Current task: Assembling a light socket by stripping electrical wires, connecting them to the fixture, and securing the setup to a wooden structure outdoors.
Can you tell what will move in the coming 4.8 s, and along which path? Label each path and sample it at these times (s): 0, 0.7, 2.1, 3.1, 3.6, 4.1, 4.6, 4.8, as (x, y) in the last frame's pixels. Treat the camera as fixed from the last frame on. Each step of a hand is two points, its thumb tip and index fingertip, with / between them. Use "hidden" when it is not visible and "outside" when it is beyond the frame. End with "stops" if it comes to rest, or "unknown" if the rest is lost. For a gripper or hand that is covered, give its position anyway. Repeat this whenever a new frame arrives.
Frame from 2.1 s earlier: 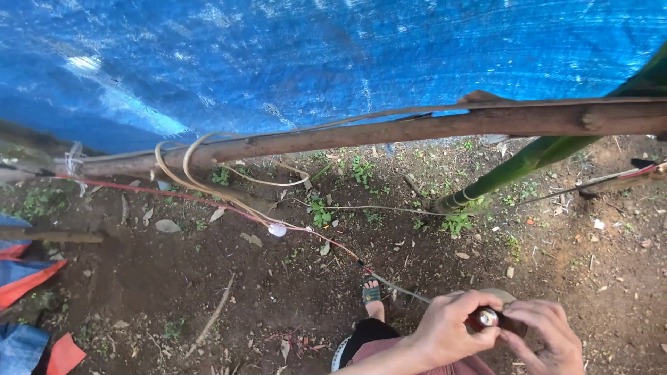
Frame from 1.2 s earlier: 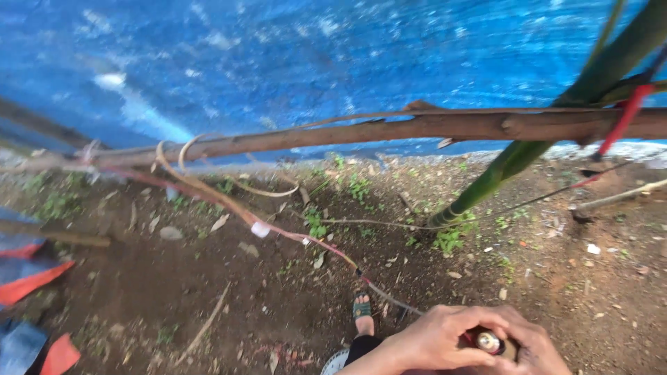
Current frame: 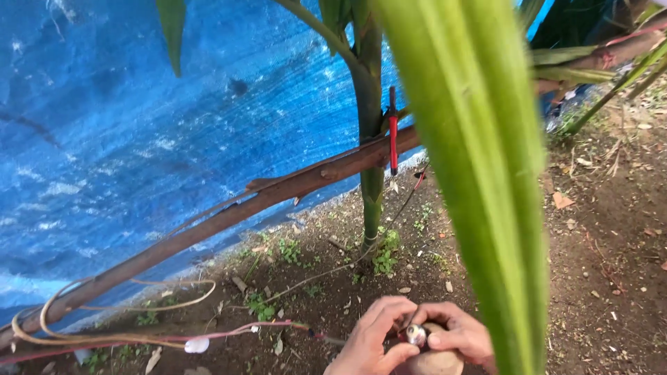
light bulb with black socket: (427, 352) (421, 332) (425, 295) (414, 295) (410, 306) (409, 312) (330, 216) (281, 148)
grey and red electrical cable: (310, 331) (319, 355) (252, 343) (264, 317) (315, 351) (314, 358) (246, 346) (295, 230)
left hand: (415, 348)/(414, 310) (417, 338)/(413, 314) (424, 320)/(408, 295) (418, 325)/(402, 298) (413, 331)/(397, 306) (410, 326)/(402, 299) (328, 225)/(316, 219) (279, 150)/(271, 152)
right hand: (429, 341)/(417, 335) (419, 335)/(407, 308) (417, 318)/(419, 298) (413, 326)/(420, 297) (406, 333)/(414, 299) (402, 332)/(407, 305) (407, 312)/(411, 278) (408, 312)/(409, 285)

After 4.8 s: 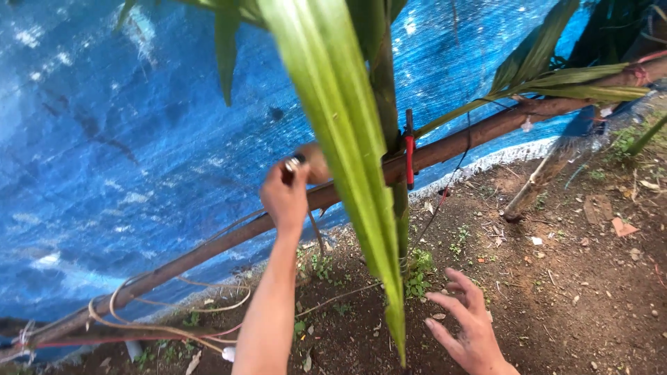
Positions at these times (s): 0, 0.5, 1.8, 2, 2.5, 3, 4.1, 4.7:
light bulb with black socket: (308, 164) (326, 165) (327, 183) (331, 183) hidden hidden hidden hidden
grey and red electrical cable: (318, 237) (294, 309) (319, 258) (328, 252) (338, 229) (347, 252) (348, 200) (341, 190)
left hand: (307, 165)/(300, 167) (329, 138)/(322, 141) (327, 168)/(308, 172) (326, 169)/(313, 176) (333, 186)/(319, 185) (333, 181)/(324, 186) (337, 185)/(328, 180) (341, 187)/(336, 181)
right hand: (425, 324)/(426, 297) (424, 338)/(422, 319) (315, 282)/(312, 283) (324, 278)/(320, 279) (334, 228)/(328, 231) (340, 282)/(336, 267) (325, 209)/(330, 187) (316, 204)/(316, 186)

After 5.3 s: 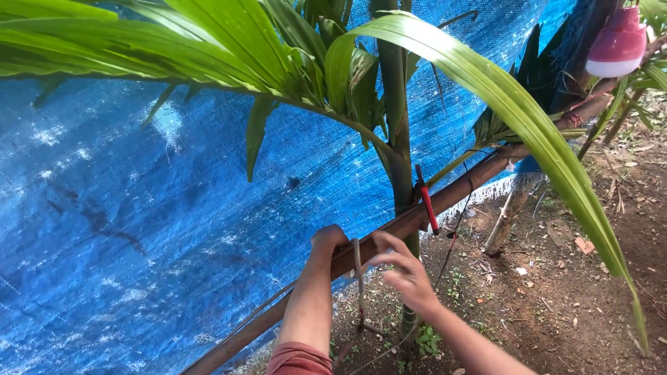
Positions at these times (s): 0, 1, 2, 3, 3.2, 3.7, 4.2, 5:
light bulb with black socket: hidden hidden (387, 318) (392, 371) (394, 373) (387, 369) outside outside
grey and red electrical cable: (361, 286) (304, 282) (316, 350) (311, 286) (311, 285) (313, 287) (310, 289) (301, 294)
left hand: (349, 245)/(343, 249) (347, 230)/(344, 232) (356, 278)/(352, 261) (377, 361)/(381, 347) (378, 363)/(381, 352) (373, 359)/(371, 359) (376, 371)/(373, 370) outside
right hand: (383, 273)/(371, 265) (371, 268)/(370, 268) (380, 320)/(382, 304) (381, 365)/(381, 341) (380, 366)/(380, 346) outside/(390, 339) (383, 365)/(377, 343) (359, 363)/(361, 358)

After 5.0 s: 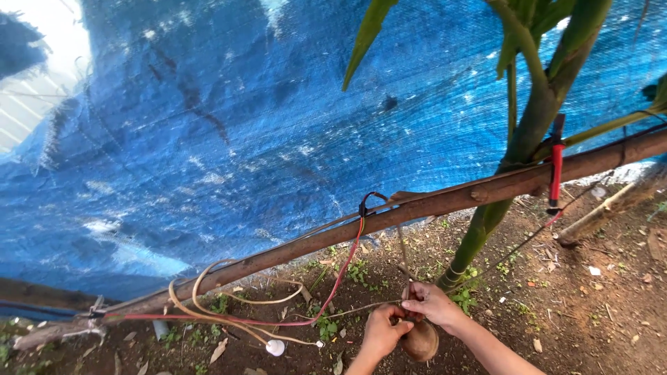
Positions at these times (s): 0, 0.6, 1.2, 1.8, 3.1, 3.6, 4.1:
light bulb with black socket: (419, 337) (413, 322) (410, 368) (349, 290) (365, 306) (407, 332) (386, 325)
grey and red electrical cable: (361, 227) (364, 231) (354, 225) (353, 220) (350, 218) (349, 217) (348, 212)
left hand: (412, 325)/(406, 321) (406, 316)/(402, 305) (396, 360)/(399, 348) (371, 315)/(360, 307) (390, 318)/(372, 300) (407, 316)/(397, 332) (376, 318)/(375, 300)
right hand: (403, 307)/(407, 305) (402, 295)/(410, 294) (403, 330)/(401, 331) (377, 303)/(378, 307) (394, 302)/(399, 304) (397, 296)/(405, 300) (399, 301)/(406, 295)

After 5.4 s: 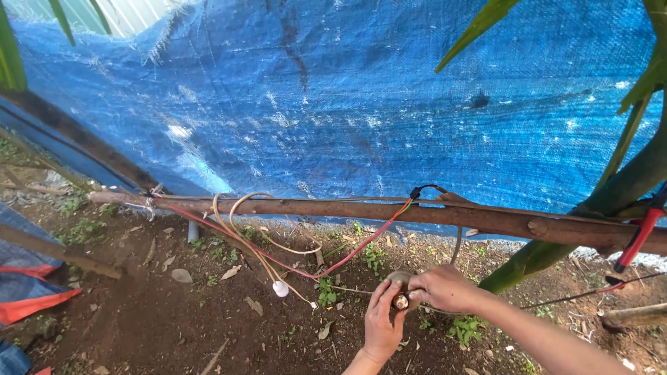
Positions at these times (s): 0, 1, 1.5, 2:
light bulb with black socket: (401, 293) (427, 321) (429, 312) (423, 290)
grey and red electrical cable: (406, 205) (400, 213) (395, 213) (347, 260)
left hand: (401, 305)/(395, 284) (421, 329)/(422, 312) (424, 300)/(424, 284) (425, 220)/(417, 192)
right hand: (414, 299)/(421, 303) (419, 325)/(425, 318) (424, 310)/(429, 306) (421, 301)/(422, 288)

